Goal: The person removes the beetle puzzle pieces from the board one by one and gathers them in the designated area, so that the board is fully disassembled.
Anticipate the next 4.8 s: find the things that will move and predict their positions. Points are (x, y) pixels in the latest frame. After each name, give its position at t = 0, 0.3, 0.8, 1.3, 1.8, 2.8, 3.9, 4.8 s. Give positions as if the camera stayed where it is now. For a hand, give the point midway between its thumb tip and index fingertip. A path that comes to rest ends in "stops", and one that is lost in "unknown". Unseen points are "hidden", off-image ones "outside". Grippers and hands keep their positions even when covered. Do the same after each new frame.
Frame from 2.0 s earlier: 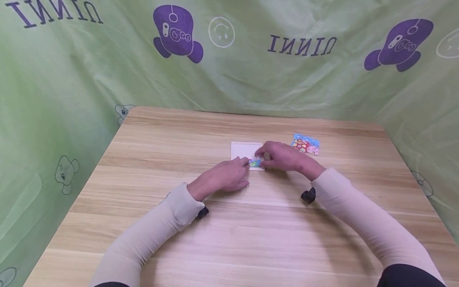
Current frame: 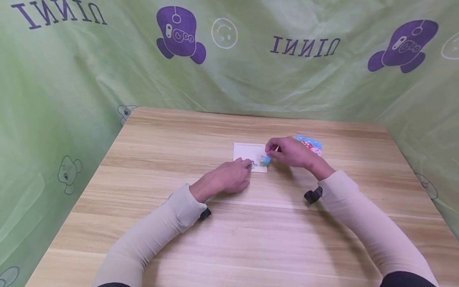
blue and green corner puzzle piece: (265, 160) (280, 158) (304, 159) (311, 160) (314, 160) (315, 158) hidden (316, 160)
left hand: (249, 175) (249, 174) (250, 175) (249, 175) (249, 176) (249, 178) (245, 179) (239, 179)
right hand: (268, 154) (282, 152) (307, 154) (315, 154) (319, 155) (318, 153) (285, 159) (255, 166)

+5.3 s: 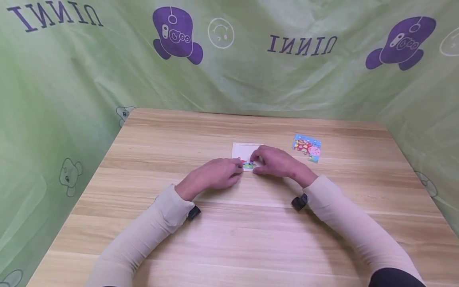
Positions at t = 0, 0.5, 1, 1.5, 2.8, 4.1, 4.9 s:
green edge puzzle piece: (249, 166) (248, 165) (248, 166) (248, 166) (258, 159) (295, 153) (304, 155)
right hand: (252, 167) (252, 167) (253, 167) (252, 163) (263, 155) (301, 150) (310, 152)

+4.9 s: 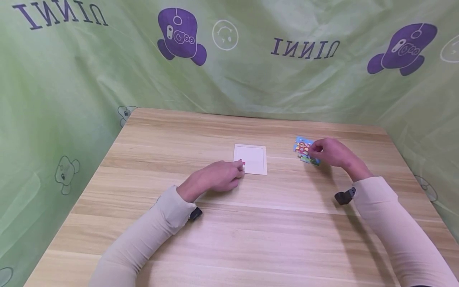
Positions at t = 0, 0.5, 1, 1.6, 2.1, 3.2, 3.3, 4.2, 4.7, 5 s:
right hand: (311, 155) (311, 155) (309, 154) (291, 155) (265, 159) (243, 162) (243, 162) (242, 161) (243, 159) (248, 155)

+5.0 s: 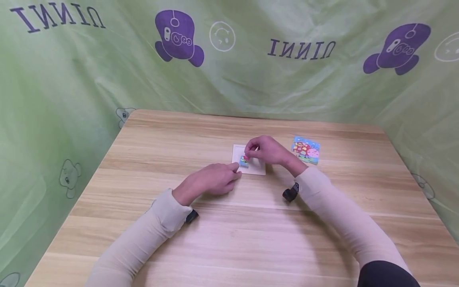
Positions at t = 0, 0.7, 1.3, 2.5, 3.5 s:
red and blue corner puzzle piece: (244, 161) (263, 155) (281, 155) (294, 154) (294, 154)
right hand: (246, 155) (267, 149) (285, 150) (298, 150) (297, 147)

